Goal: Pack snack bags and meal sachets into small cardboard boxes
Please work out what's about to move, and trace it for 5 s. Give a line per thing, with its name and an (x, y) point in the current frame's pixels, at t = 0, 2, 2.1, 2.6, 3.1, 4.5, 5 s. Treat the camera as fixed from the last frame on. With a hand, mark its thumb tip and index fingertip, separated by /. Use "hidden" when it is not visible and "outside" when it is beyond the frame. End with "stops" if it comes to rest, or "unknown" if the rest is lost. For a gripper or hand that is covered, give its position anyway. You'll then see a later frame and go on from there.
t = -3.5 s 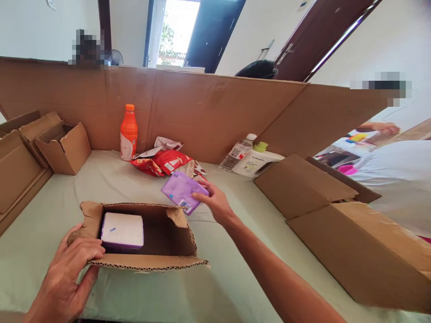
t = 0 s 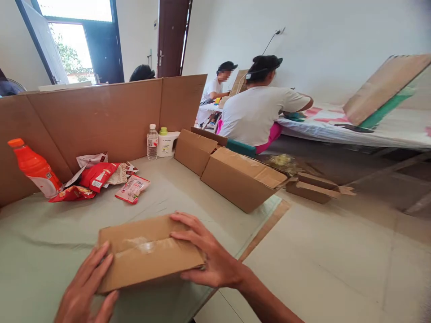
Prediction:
small taped cardboard box: (150, 251) (197, 148) stops
small open cardboard box with torn edges: hidden outside outside (61, 280) (79, 295) (62, 297) (62, 296)
left hand: (120, 275)/(125, 246) outside outside outside outside outside/(33, 292) outside/(34, 292)
right hand: (181, 275)/(172, 237) (164, 236)/(163, 225) (163, 235)/(162, 224) (161, 232)/(158, 224) (159, 232)/(156, 225) stops

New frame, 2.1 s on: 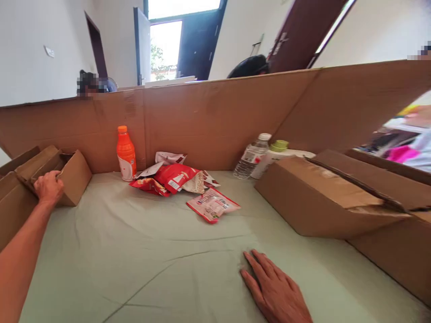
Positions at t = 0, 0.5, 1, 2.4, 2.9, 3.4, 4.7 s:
small open cardboard box with torn edges: (66, 178) (152, 260) (173, 289) (152, 276) (154, 277) (157, 282) (159, 289)
left hand: (63, 177)/(63, 173) (91, 276)/(101, 277) outside/(86, 303) (129, 296)/(114, 246) (130, 298)/(115, 247) (132, 302)/(118, 250) (127, 308)/(120, 249)
right hand: (245, 269)/(242, 254) (244, 265)/(238, 252) (240, 263)/(235, 251) (240, 261)/(232, 249) stops

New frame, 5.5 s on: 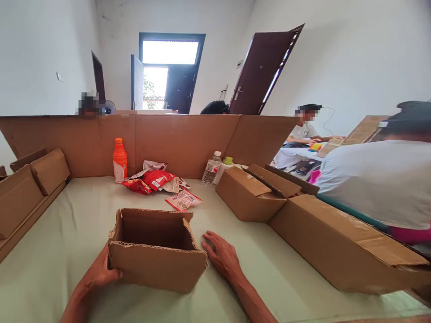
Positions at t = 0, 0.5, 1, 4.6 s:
small open cardboard box with torn edges: (157, 249) (166, 248) (157, 243) (143, 223)
red snack bag: (137, 186) (137, 186) (137, 186) (238, 186)
left hand: (123, 271)/(124, 235) (125, 270)/(117, 230) (127, 264)/(116, 229) (108, 244)/(97, 216)
right hand: (204, 242)/(201, 236) (198, 225)/(195, 223) (153, 191)/(150, 193) (228, 187)/(235, 188)

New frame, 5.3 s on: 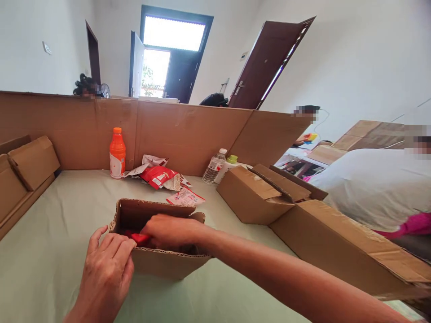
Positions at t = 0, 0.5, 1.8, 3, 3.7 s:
small open cardboard box with torn edges: (160, 240) (158, 235) (156, 242) (155, 238) (219, 244)
red snack bag: (138, 239) (174, 248) (174, 248) (174, 248) (234, 248)
small pink and white sachet: (185, 198) hidden (153, 230) (156, 229) (211, 233)
left hand: (122, 250)/(137, 249) (141, 252)/(147, 248) (139, 262)/(156, 268) (114, 261)/(100, 232) (179, 242)/(176, 240)
right hand: (152, 242)/(152, 248) (186, 198)/(175, 201) (175, 226)/(174, 232) (201, 282)/(196, 232) (249, 283)/(255, 258)

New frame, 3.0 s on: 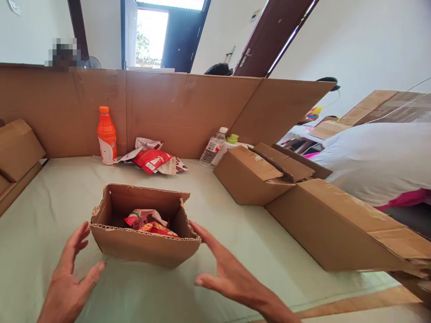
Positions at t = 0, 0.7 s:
small open cardboard box with torn edges: (143, 227) (209, 229)
red snack bag: (158, 231) (224, 232)
small pink and white sachet: (144, 218) (202, 218)
left hand: (97, 256)/(83, 226) (167, 230)/(165, 228)
right hand: (189, 268)/(186, 218) (237, 263)/(244, 239)

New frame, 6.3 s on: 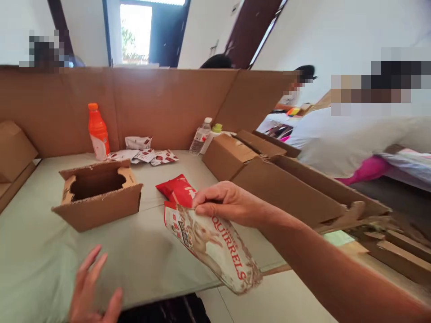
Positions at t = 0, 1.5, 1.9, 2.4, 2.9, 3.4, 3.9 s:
small cardboard box with open flaps: (100, 195) (100, 195) (100, 195) (100, 195) (100, 195) (100, 195) (103, 203)
white and orange Three Squirrels pouch: (212, 247) (147, 300) (142, 279) (152, 271) (150, 287) (187, 224) (105, 167)
left hand: (110, 286)/(101, 257) outside/(149, 266) (137, 298)/(137, 260) (157, 321)/(165, 285) (125, 266)/(122, 275) (102, 247)/(100, 222) (73, 220)/(78, 225)
right hand: (193, 211)/(200, 220) (156, 255)/(163, 263) (156, 247)/(154, 237) (156, 248)/(149, 250) (153, 278)/(150, 281) (183, 220)/(180, 217) (102, 158)/(111, 166)

